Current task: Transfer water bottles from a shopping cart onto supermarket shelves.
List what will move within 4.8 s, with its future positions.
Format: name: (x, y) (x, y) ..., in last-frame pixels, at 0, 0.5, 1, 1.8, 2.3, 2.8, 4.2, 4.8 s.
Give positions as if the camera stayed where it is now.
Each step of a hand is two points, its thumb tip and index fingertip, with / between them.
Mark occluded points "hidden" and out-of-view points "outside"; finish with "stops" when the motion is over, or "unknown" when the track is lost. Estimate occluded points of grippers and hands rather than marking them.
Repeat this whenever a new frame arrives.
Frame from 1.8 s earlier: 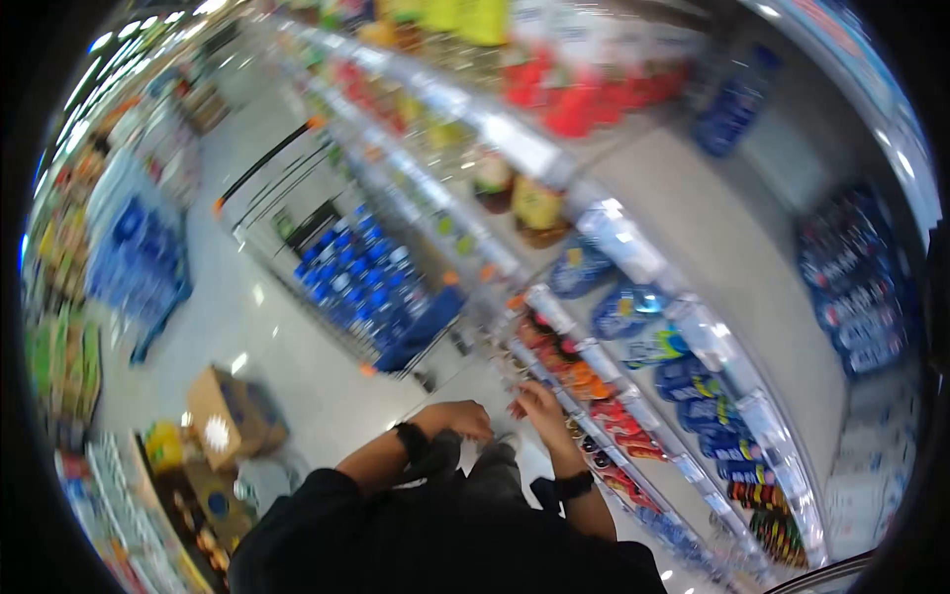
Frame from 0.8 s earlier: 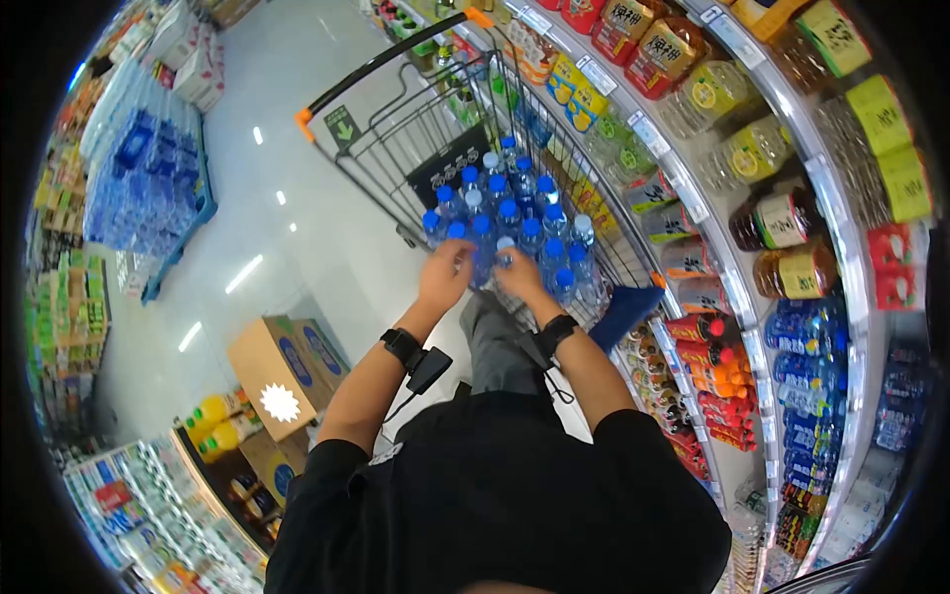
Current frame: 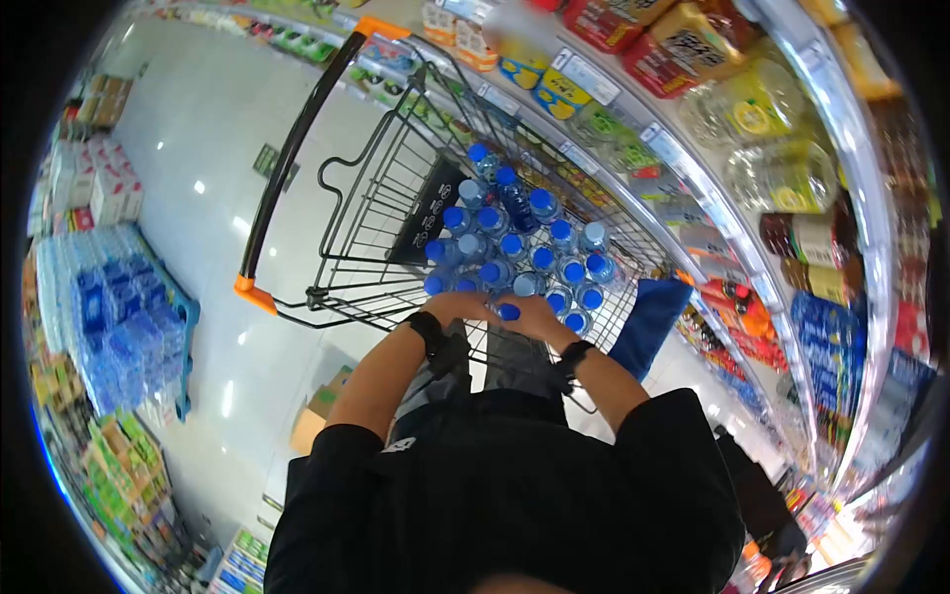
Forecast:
blue-capped drink bottle: (506, 310) (550, 370) (699, 523) (750, 531) (791, 486) (818, 449) (908, 376) (907, 347)
left hand: (491, 324)/(487, 300) (527, 407)/(560, 349) (675, 565)/(708, 528) (742, 554)/(764, 524) (793, 498)/(803, 472) (809, 475)/(826, 445) (891, 409)/(906, 385) (900, 383)/(910, 357)
right hand: (502, 323)/(499, 304) (597, 371)/(629, 339) (635, 550)/(676, 515) (717, 557)/(721, 525) (763, 518)/(764, 487) (788, 464)/(805, 440) (889, 400)/(901, 396) (896, 378)/(908, 363)

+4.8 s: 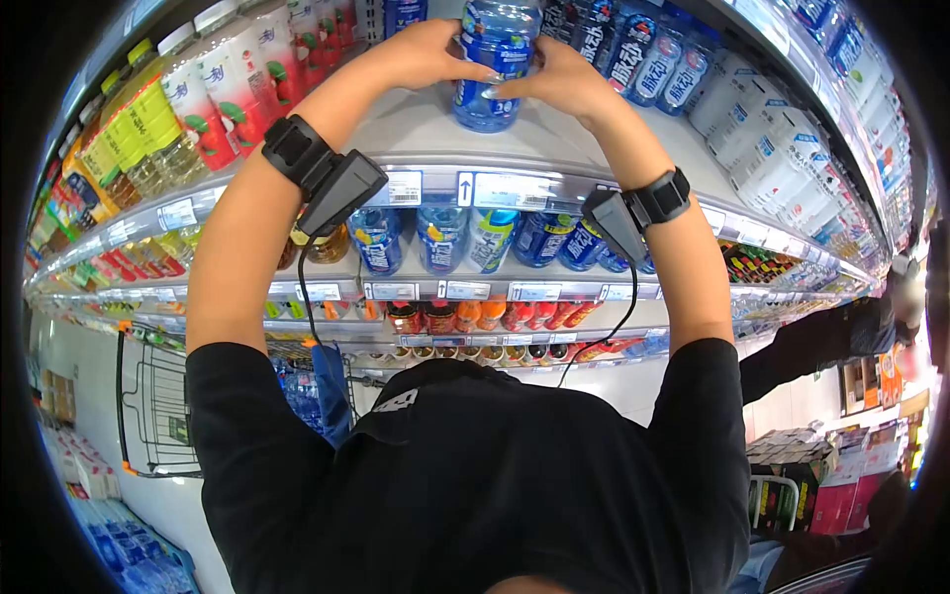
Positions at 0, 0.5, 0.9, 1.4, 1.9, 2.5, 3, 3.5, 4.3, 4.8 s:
blue-capped drink bottle: (496, 56) (494, 15) (487, 9) (482, 10) stops
blue-capped drink bottle: hidden hidden hidden hidden hidden (281, 436) (280, 440) (263, 444) (211, 425) (247, 473)
left hand: (492, 80)/(478, 50) (470, 38)/(474, 34) (464, 40)/(469, 37) (479, 45)/(476, 46) (490, 341)/(481, 314) (281, 450)/(267, 434) (267, 457)/(264, 446) (269, 468)/(261, 430) (182, 456)/(198, 405) (236, 520)/(282, 468)
right hand: (501, 91)/(509, 55) (485, 42)/(488, 40) (493, 26)/(487, 23) (496, 40)/(491, 28) (526, 312)/(499, 297) (292, 433)/(287, 420) (283, 447)/(280, 427) (252, 445)/(249, 428) (249, 509)/(254, 444) (343, 553)/(252, 512)

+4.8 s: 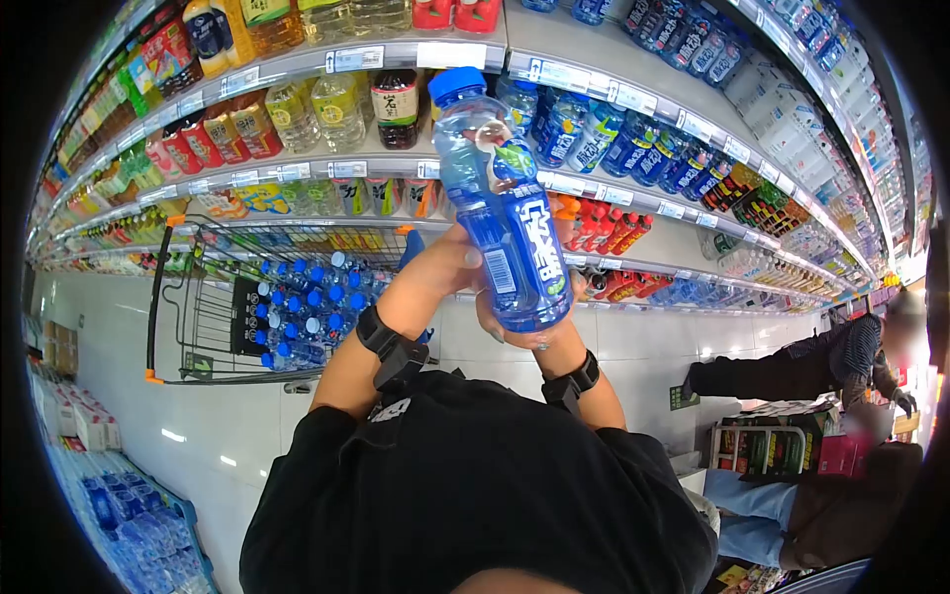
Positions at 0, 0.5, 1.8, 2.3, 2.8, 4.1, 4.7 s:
blue-capped drink bottle: (502, 205) (616, 228) (652, 16) (642, 6) (637, 1) (676, 5) hidden
left hand: (478, 252)/(531, 208) (591, 270)/(609, 228) (661, 27)/(639, 15) (609, 9)/outside (601, 4)/outside (594, 123)/(596, 96) (391, 389)/(392, 384)
right hand: (591, 274)/(475, 265) (661, 289)/(576, 290) (633, 39)/(644, 22) (622, 25)/(634, 24) (616, 21)/(636, 23) (608, 99)/(609, 70) (412, 375)/(395, 365)

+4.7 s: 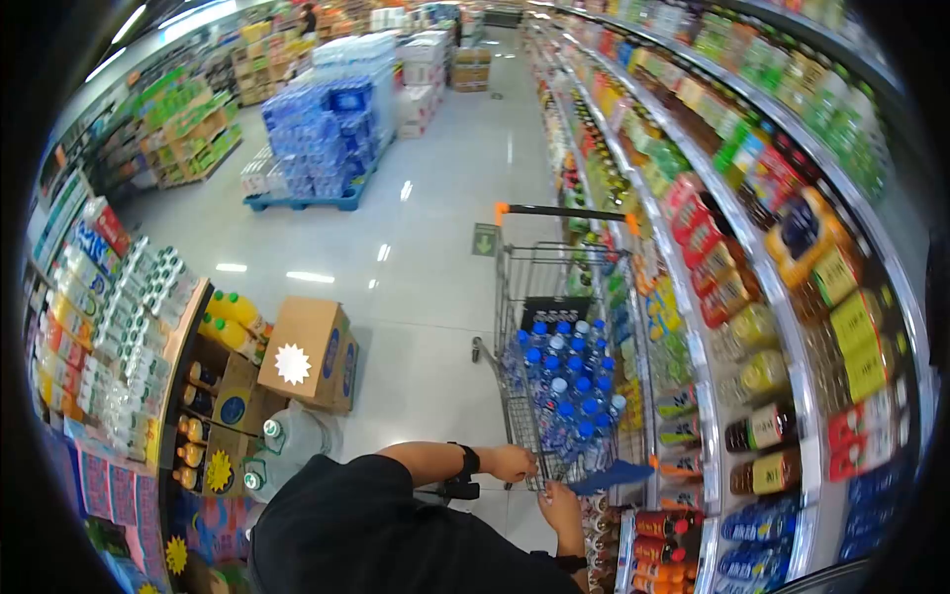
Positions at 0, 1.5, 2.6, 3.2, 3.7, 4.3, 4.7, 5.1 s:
blue-capped drink bottle with peach label: hidden (570, 395) (582, 519) outside outside outside outside outside
left hand: (521, 475)/(525, 476) (552, 393)/(573, 391) (616, 487)/(627, 538) outside outside outside outside outside
right hand: (540, 497)/(548, 481) (570, 399)/(582, 396) (495, 541)/(544, 509) outside outside outside outside outside

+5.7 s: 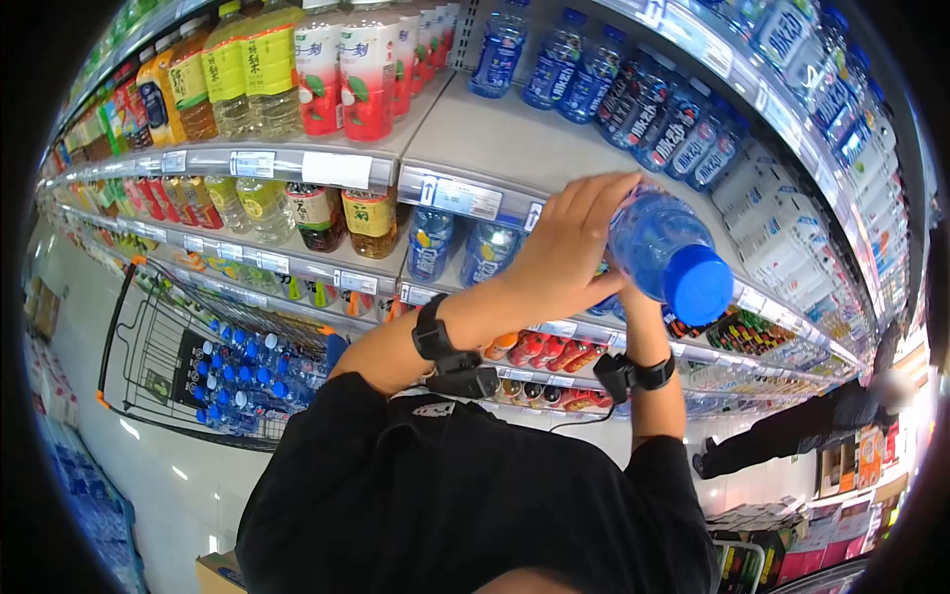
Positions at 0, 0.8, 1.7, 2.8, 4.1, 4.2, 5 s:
blue-capped drink bottle with peach label: (661, 245) (520, 65) (519, 57) (530, 58) (519, 56) (519, 56) (520, 39)
blue-capped drink bottle with peach label: (500, 50) (500, 50) (498, 23) (486, 36) (479, 39) stops
left hand: (632, 265)/(637, 182) (536, 79)/(500, 53) (490, 45)/(493, 45) (484, 67)/(453, 41) (483, 62)/(457, 37) (491, 65)/(454, 31) (552, 129)/(549, 79)
right hand: (599, 228)/(633, 193) (503, 112)/(517, 95) (505, 88)/(518, 74) (508, 88)/(524, 100) (515, 83)/(514, 89) (514, 77)/(511, 87) (566, 108)/(573, 95)

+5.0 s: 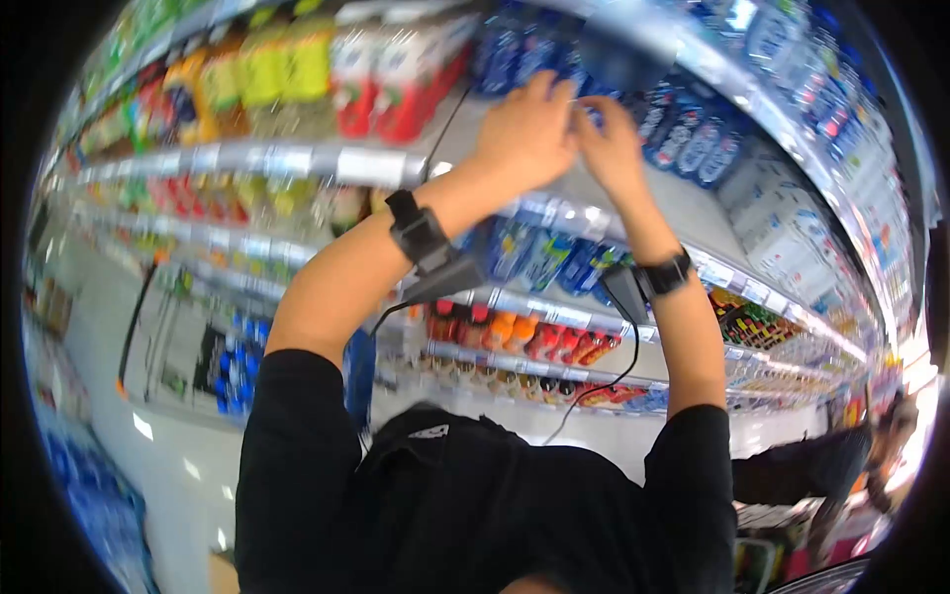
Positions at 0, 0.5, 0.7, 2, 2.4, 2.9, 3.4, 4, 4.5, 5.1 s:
blue-capped drink bottle: hidden hidden hidden (248, 407) (241, 408) (215, 401) (139, 375) (108, 497) (182, 584) (276, 472)
left hand: (565, 133)/(562, 89) (357, 457)/(353, 445) (318, 478)/(320, 469) (261, 424)/(261, 420) (247, 418)/(249, 414) (209, 417)/(217, 406) (161, 395)/(162, 361) unknown
right hand: (577, 114)/(583, 102) (404, 446)/(400, 423) (347, 479)/(341, 466) (230, 406)/(235, 396) (231, 406)/(234, 399) (208, 402)/(215, 400) (124, 397)/(124, 371) (130, 545)/(138, 509) outside/(196, 576) (273, 528)/(305, 492)

